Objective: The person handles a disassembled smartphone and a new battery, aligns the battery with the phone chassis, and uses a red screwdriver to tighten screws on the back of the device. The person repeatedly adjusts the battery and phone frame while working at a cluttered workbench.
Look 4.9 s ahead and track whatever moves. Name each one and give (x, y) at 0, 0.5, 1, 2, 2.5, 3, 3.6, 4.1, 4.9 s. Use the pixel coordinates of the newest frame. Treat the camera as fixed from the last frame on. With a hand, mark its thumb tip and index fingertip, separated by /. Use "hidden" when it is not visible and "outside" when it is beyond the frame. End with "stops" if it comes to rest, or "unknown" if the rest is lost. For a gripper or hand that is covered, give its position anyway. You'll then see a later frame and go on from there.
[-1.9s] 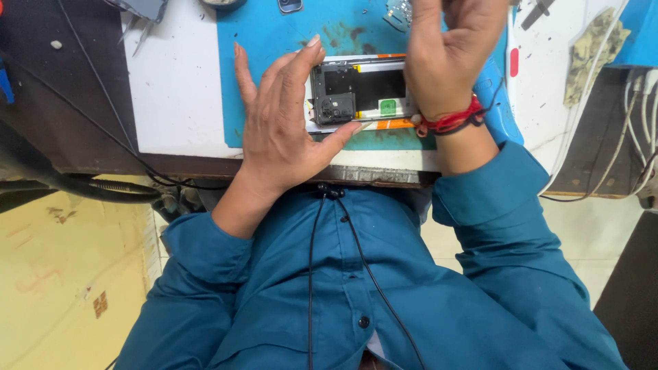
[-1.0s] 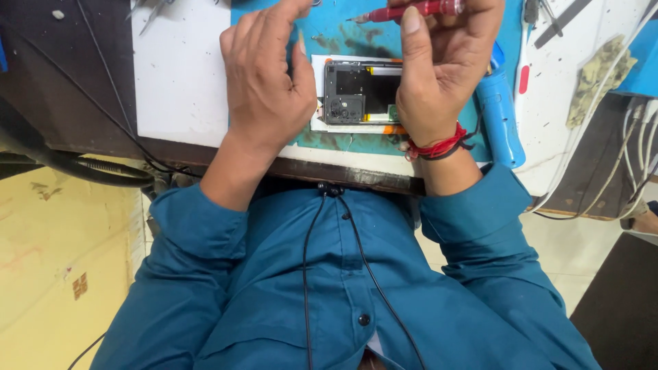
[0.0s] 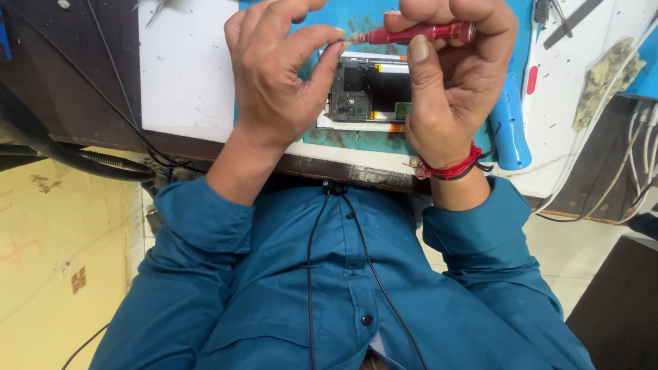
red screwdriver: (409, 35) (412, 40) (402, 47) (404, 39) (387, 46) (384, 52) (403, 32) (420, 15) (414, 51)
left hand: (337, 47)/(337, 37) (374, 99)/(355, 7) (370, 129)/(354, 10) (368, 128)/(354, 7) (367, 128)/(355, 12) (370, 132)/(355, 14) (371, 121)/(346, 10) (337, 72)/outside (338, 62)/(338, 53)
right hand: (414, 39)/(449, 15) (406, 45)/(434, 3) (397, 47)/(405, 15) (395, 50)/(408, 33) (393, 62)/(414, 43) (400, 39)/(429, 34) (463, 7)/(463, 6) (410, 15)/outside (418, 59)/(450, 25)

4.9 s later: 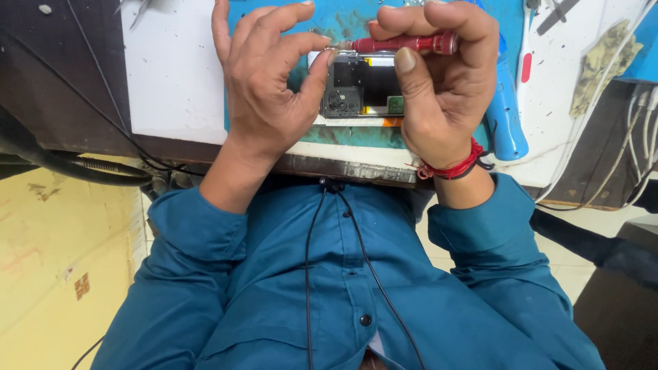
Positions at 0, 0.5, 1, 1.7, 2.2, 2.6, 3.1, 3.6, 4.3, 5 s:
red screwdriver: (399, 44) (393, 53) (373, 102) (350, 104) hidden hidden hidden hidden (381, 8) (389, 16)
disassembled smartphone: (382, 86) (382, 86) (387, 70) (385, 70) (393, 68) (392, 68) (390, 79) (383, 88) stops
left hand: (325, 59)/(324, 50) (331, 67)/(331, 59) (362, 124)/(344, 18) (359, 119)/(341, 18) (363, 120)/(342, 14) (354, 113)/(344, 16) (362, 120)/(344, 14) (313, 62)/outside (299, 66)/outside (327, 62)/(327, 15)
right hand: (403, 52)/(431, 16) (385, 59)/(425, 4) (375, 105)/(379, 77) (352, 121)/(362, 101) (371, 121)/(387, 121) (373, 121)/(384, 116) (366, 134)/(381, 132) outside (379, 10)/outside (401, 14)/outside

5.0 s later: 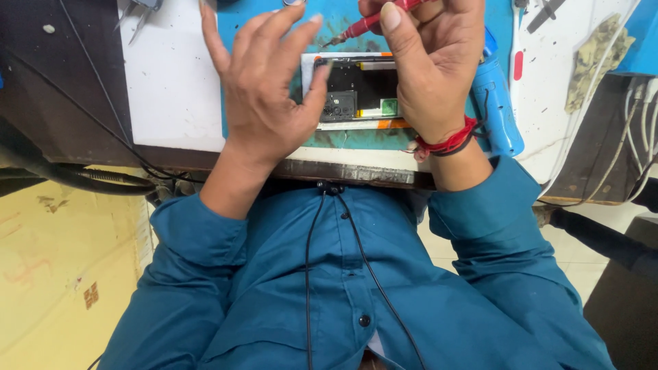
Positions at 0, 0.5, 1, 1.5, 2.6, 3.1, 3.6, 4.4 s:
red screwdriver: (378, 18) (382, 19) (386, 32) (382, 45) (356, 47) (354, 80) (426, 78) (483, 59)
disassembled smartphone: (376, 90) (376, 90) (376, 90) (376, 90) (365, 87) (375, 85) (373, 85) (363, 94)
left hand: (321, 65)/(319, 20) (314, 55)/(309, 37) (323, 68)/(323, 61) (324, 67)/(323, 65) (355, 132)/outside (356, 129)/(308, 0) (356, 131)/(312, 11) (340, 136)/(303, 32)
right hand: (390, 16)/outside (401, 8)/outside (395, 27)/outside (375, 51)/(410, 14) (361, 52)/(362, 12) (354, 79)/(349, 51) (429, 86)/(445, 50) (481, 63)/(519, 33)

